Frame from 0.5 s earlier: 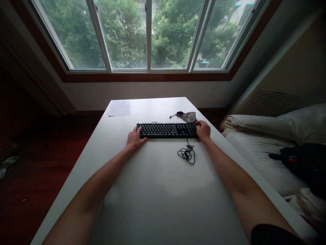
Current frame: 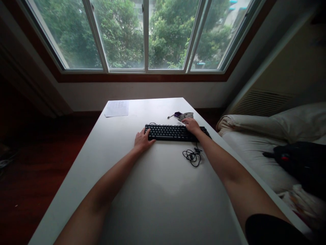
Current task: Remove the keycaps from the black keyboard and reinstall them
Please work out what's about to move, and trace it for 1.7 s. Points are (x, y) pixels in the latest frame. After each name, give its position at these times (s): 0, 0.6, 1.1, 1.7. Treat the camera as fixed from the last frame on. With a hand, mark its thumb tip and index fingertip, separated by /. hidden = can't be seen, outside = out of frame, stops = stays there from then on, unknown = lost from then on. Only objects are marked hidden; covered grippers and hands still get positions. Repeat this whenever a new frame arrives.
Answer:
coiled black keyboard cable: (193, 156) (196, 157) (239, 152) (231, 146)
left hand: (155, 140)/(150, 129) (157, 139)/(152, 130) (157, 140)/(152, 131) (148, 146)/(148, 136)
right hand: (186, 123)/(182, 122) (185, 143)/(184, 142) (213, 141)/(213, 142) (191, 142)/(189, 143)

